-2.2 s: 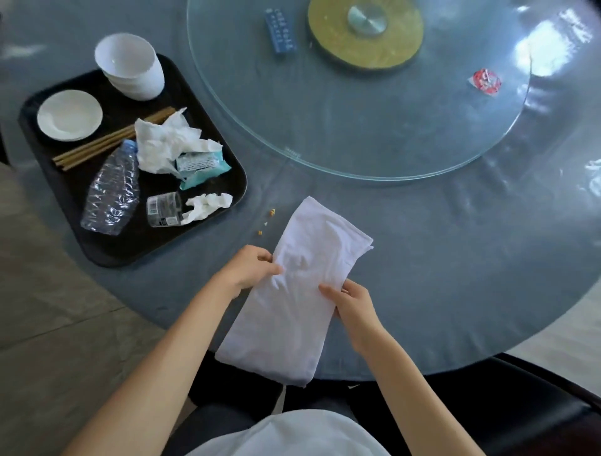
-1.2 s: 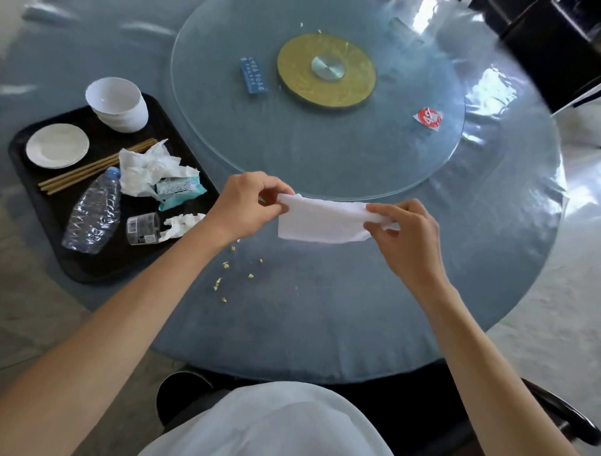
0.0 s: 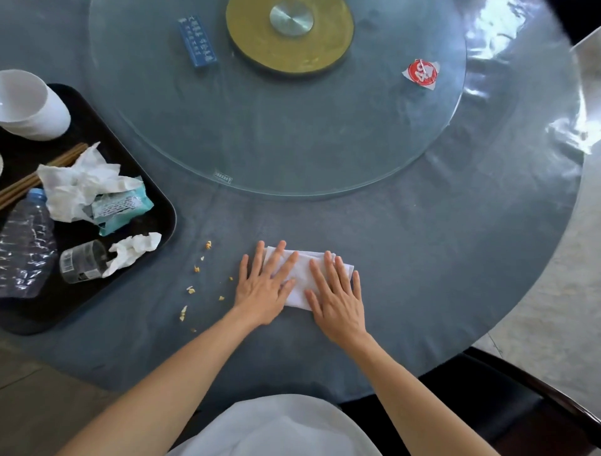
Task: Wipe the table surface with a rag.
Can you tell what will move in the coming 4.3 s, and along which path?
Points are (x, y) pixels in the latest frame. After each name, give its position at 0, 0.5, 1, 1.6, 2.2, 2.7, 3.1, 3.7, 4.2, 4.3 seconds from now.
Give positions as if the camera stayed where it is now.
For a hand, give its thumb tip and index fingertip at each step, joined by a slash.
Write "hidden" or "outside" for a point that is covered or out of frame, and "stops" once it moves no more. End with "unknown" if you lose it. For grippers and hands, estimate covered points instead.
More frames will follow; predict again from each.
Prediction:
white cloth rag: (305, 277) (297, 279) (280, 150) (271, 165) (276, 31) (243, 142) (276, 53) (231, 176) (270, 63) (260, 104)
left hand: (292, 280)/(293, 252) (287, 263)/(286, 255) (254, 128)/(251, 124) (214, 143)/(211, 124) (178, 113)/(171, 94) (167, 108)/(165, 90) (174, 97)/(165, 80) (169, 91)/(168, 72) (207, 110)/(203, 90) (203, 108)/(199, 87)
right hand: (313, 291)/(317, 262) (307, 271)/(304, 254) (294, 130)/(289, 109) (259, 172)/(256, 161) (265, 10)/(267, 0) (248, 144)/(219, 129) (268, 46)/(267, 45) (232, 170)/(214, 172) (264, 67)/(253, 58) (260, 106)/(245, 96)

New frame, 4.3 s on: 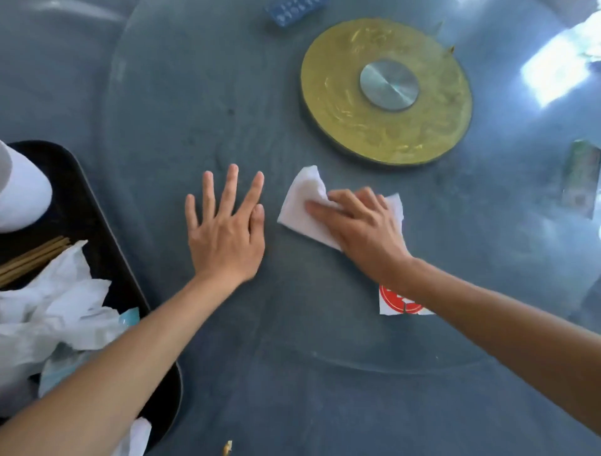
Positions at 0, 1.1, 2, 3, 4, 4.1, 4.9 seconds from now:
white cloth rag: (338, 212) (305, 317) (328, 234) (364, 158) (437, 85) (436, 99) (329, 169)
round glass turntable with gold center: (389, 86) (395, 84) (393, 88) (400, 83) stops
left hand: (254, 207)/(252, 174) (256, 158)/(267, 135) (240, 149)/(237, 120) (281, 169)/(273, 142) (325, 177)/(324, 147) (321, 172)/(322, 145) (262, 147)/(279, 147)
right hand: (337, 215)/(318, 196) (308, 306)/(278, 304) (342, 234)/(305, 220) (380, 153)/(355, 137) (438, 76)/(418, 67) (429, 89)/(410, 82) (321, 165)/(305, 152)

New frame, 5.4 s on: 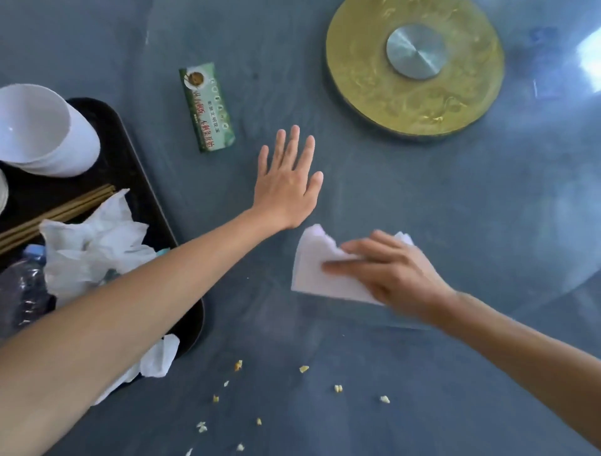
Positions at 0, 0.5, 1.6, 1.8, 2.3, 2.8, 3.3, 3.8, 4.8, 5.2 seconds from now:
white cloth rag: (346, 268) (313, 324) (436, 139) (425, 145) (292, 303) (268, 402) (372, 357) (347, 419) (301, 415) (311, 438)
round glass turntable with gold center: (416, 52) (417, 53) (412, 53) (415, 51) (414, 64) stops
left hand: (314, 174)/(306, 139) (307, 167)/(305, 134) (293, 146)/(284, 116) (300, 193)/(297, 160) (288, 292)/(295, 269) (203, 401)/(223, 391) (320, 345)/(334, 333) (297, 383)/(317, 381) (260, 399)/(268, 385) outside/(272, 429)
right hand: (368, 257)/(331, 258) (326, 325)/(292, 323) (446, 129)/(427, 115) (419, 148)/(409, 133) (299, 324)/(272, 307) (262, 411)/(215, 403) (379, 353)/(336, 336) (359, 429)/(329, 405) (348, 426)/(322, 408) outside/(326, 446)

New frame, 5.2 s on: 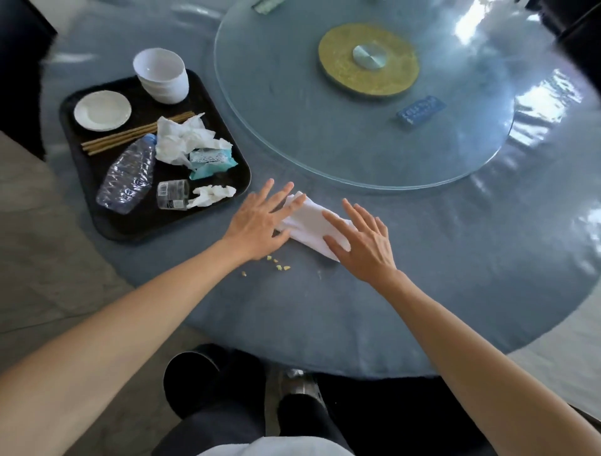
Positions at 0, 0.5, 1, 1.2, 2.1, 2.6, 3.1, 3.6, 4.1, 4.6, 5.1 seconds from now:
white cloth rag: (315, 227) (315, 227) (315, 227) (315, 227) (315, 227) (315, 227) (315, 227) (307, 233) (308, 232) (243, 275) (219, 296)
black trash bin with metal rim: (193, 380) (193, 380) (193, 380) (193, 380) (189, 402) (144, 451) (129, 441) (174, 388) (186, 366) (185, 367) (177, 375)
left hand: (287, 232)/(300, 196) (155, 345)/(130, 301) outside/(76, 454) (140, 447)/(119, 441) (182, 442)/(166, 427) outside outside (157, 441)/(137, 425) (171, 413)/(150, 400) (168, 414)/(148, 398) (163, 419)/(143, 407)
right hand: (329, 236)/(329, 214) (196, 350)/(185, 304) (163, 416)/(155, 384) (192, 403)/(195, 372) (223, 400)/(210, 379) (201, 443)/(188, 410) (187, 408)/(180, 367) (314, 233)/(311, 213) (299, 229)/(289, 217) (243, 285)/(220, 262) (217, 290)/(193, 278)

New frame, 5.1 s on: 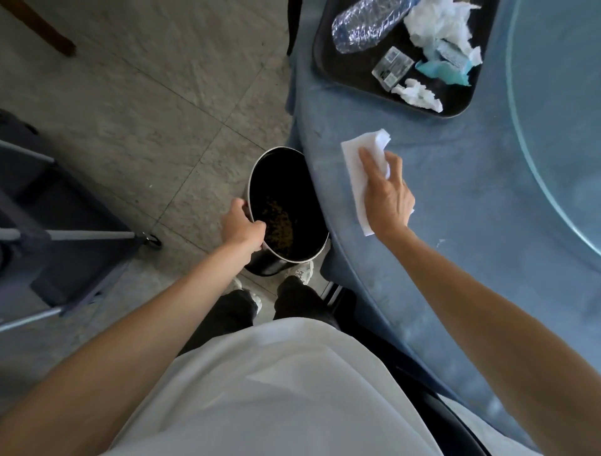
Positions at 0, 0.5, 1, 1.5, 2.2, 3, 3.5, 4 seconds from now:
white cloth rag: (372, 181) (358, 207) (510, 235) (402, 235) (343, 208) (269, 229) (263, 233) (253, 239)
black trash bin with metal rim: (286, 208) (290, 215) (298, 228) (302, 235) (275, 236) (242, 235) (248, 232) (244, 239)
left hand: (257, 226)/(251, 206) (261, 234)/(257, 215) (270, 243)/(264, 221) (274, 254)/(272, 233) (241, 258)/(237, 237) (216, 255)/(215, 241) (230, 250)/(227, 237) (229, 260)/(225, 246)
right hand: (370, 176)/(363, 150) (352, 206)/(343, 179) (503, 234)/(503, 204) (386, 234)/(384, 202) (352, 205)/(337, 180) (283, 223)/(278, 211) (275, 229)/(272, 222) (266, 236)/(262, 229)

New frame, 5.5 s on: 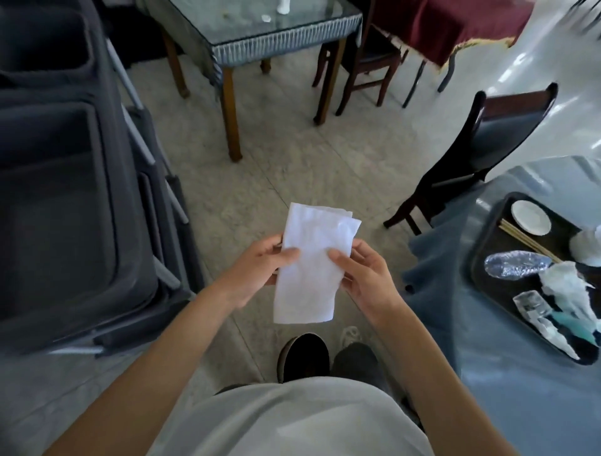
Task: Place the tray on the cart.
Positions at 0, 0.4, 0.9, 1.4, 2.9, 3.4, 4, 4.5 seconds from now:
white cloth rag: (313, 263) (291, 159) (253, 75) (133, 25) (90, 40) (97, 52) (90, 24) (90, 24)
left hand: (299, 253)/(306, 247) (277, 154)/(280, 151) (235, 73)/(234, 71) (117, 28)/(118, 30) (126, 66)/(76, 55) (109, 75)/(83, 63) (117, 58)/(62, 44) (184, 85)/(161, 77)
right hand: (332, 255)/(331, 247) (308, 164)/(303, 141) (262, 71)/(251, 47) (139, 18)/outside (120, 59)/(65, 40) (118, 65)/(82, 55) (116, 45)/(60, 31) (160, 61)/(116, 52)

